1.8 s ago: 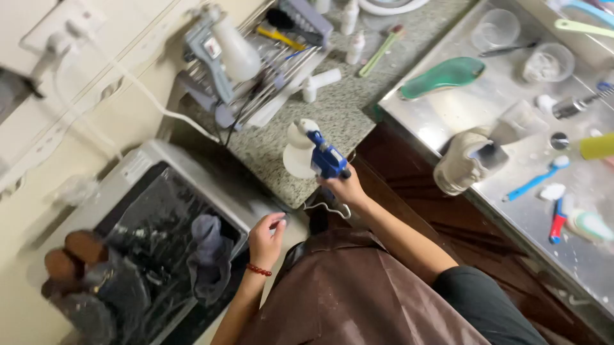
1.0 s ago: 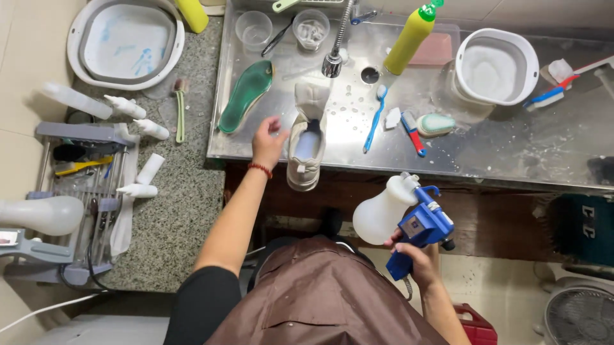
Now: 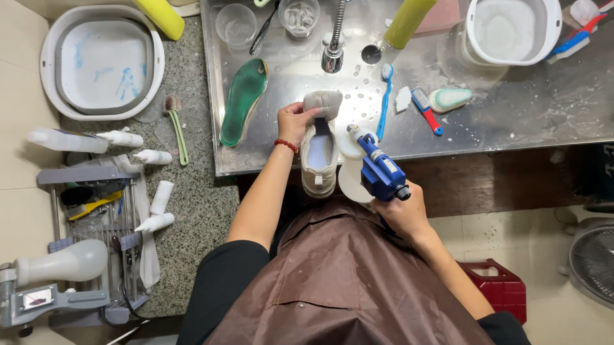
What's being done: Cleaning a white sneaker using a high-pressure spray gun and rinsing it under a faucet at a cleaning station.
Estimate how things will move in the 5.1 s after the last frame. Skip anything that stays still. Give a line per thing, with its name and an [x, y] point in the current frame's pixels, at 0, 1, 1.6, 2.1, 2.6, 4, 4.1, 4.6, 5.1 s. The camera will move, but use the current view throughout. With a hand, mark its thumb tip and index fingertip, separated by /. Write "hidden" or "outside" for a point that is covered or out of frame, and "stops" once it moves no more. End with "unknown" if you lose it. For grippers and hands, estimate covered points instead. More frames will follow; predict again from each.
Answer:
blue spray gun with white bottle: [375, 170] [373, 179] [370, 181] [367, 181] [372, 177] [370, 168] stops

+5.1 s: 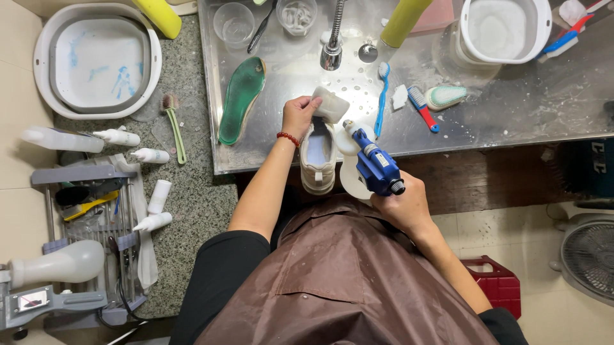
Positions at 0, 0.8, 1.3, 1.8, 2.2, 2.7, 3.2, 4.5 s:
blue spray gun with white bottle: [372, 164] [373, 162] [383, 166] [388, 176] [381, 158] stops
right hand: [378, 194]/[378, 183] [378, 192]/[380, 179] [386, 196]/[391, 184] [389, 207]/[395, 196] [382, 188]/[387, 178] stops

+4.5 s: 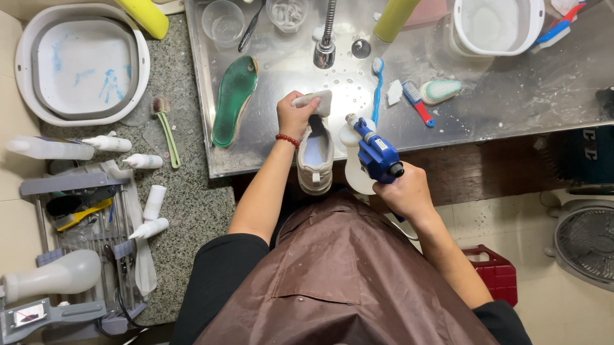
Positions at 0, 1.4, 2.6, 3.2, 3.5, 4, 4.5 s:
blue spray gun with white bottle: [374, 153] [382, 165] [371, 162] [370, 160] [368, 159] [380, 161] [411, 173]
white sneaker: [316, 146] [314, 139] [314, 141] [314, 142] [314, 142] [315, 140] [313, 131]
left hand: [318, 99]/[311, 104] [313, 100]/[311, 94] [313, 102]/[312, 97] [315, 105]/[314, 99] [315, 107]/[314, 100] [307, 96]/[312, 91] [287, 62]/[291, 81]
right hand: [378, 182]/[382, 172] [382, 197]/[387, 187] [374, 194]/[377, 182] [373, 192]/[376, 180] [373, 190]/[375, 180] [378, 193]/[384, 182] [405, 208]/[411, 198]

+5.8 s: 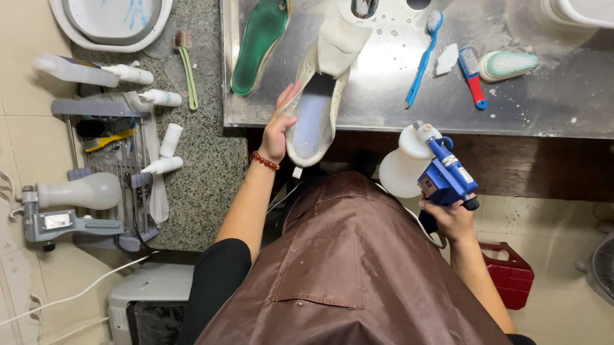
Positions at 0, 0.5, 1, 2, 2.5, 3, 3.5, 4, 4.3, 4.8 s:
blue spray gun with white bottle: [434, 171] [435, 179] [415, 174] [364, 154] [364, 150] [392, 153] [397, 158] [384, 158] stops
white sneaker: [321, 88] [299, 71] [309, 56] [318, 54] [317, 55] [310, 54] [308, 66] [307, 65] [313, 76] [313, 86]
left hand: [290, 120]/[302, 85] [295, 104]/[290, 72] [305, 88]/[298, 57] [309, 95]/[311, 66] [309, 96]/[311, 67] [305, 95]/[305, 67] [312, 83]/[304, 65] [307, 82]/[300, 64] [296, 77]/[291, 65] [288, 73]/[296, 67]
right hand: [424, 204]/[431, 189] [421, 209]/[422, 202] [410, 206]/[413, 190] [380, 183]/[383, 170] [378, 180]/[380, 162] [395, 189]/[400, 173] [399, 191]/[406, 181] [391, 191]/[395, 178] stops

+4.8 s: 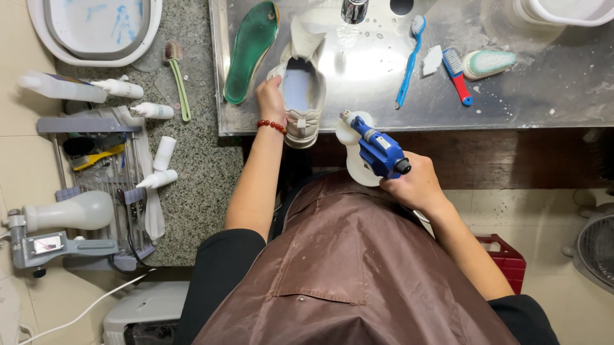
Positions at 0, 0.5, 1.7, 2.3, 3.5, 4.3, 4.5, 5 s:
blue spray gun with white bottle: [376, 149] [382, 152] [388, 158] [408, 152] [430, 167] [436, 170] [441, 177] [430, 169]
white sneaker: [302, 86] [297, 68] [299, 60] [300, 59] [349, 90] [320, 76] [314, 74] [318, 82]
left hand: [277, 75]/[285, 69] [284, 68]/[282, 56] [288, 61]/[287, 48] [274, 72]/[274, 54] [324, 76]/[322, 53] [289, 59]/[283, 32] [284, 57]/[278, 29] [294, 22]/[286, 28]
right hand: [384, 182]/[387, 166] [392, 185]/[396, 172] [400, 189]/[400, 173] [407, 187]/[413, 170] [421, 202]/[427, 191] [424, 204]/[430, 193] [426, 211]/[428, 199] [418, 207]/[419, 205]

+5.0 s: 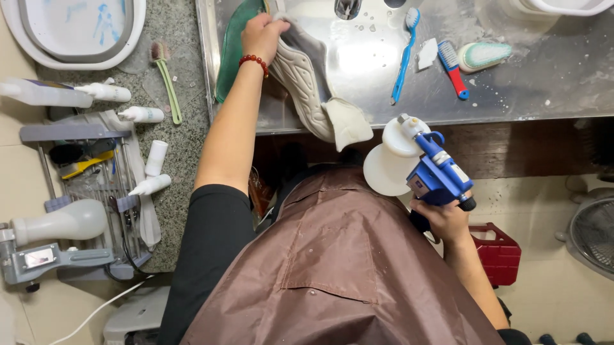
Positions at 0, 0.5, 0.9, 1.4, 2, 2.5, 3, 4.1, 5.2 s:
blue spray gun with white bottle: [425, 166] [406, 155] [380, 134] [369, 134] [368, 132] [368, 131] [369, 128] [369, 124] [406, 143]
white sneaker: [309, 81] [311, 79] [307, 80] [300, 71] [301, 71] [301, 73] [301, 73] [303, 71] [302, 82]
left hand: [282, 22]/[274, 29] [290, 41]/[270, 25] [283, 46]/[273, 34] [275, 34]/[264, 16] [275, 34]/[266, 15] [275, 36]/[266, 17] [274, 35]/[265, 14] [276, 40]/[267, 15] [268, 42]/[291, 40]
right hand: [414, 204]/[415, 202] [395, 191]/[402, 185] [376, 172]/[384, 163] [370, 170]/[370, 155] [370, 166]/[369, 152] [368, 167]/[369, 153] [369, 164]/[371, 151] [371, 159]/[374, 149] [393, 175]/[400, 166]

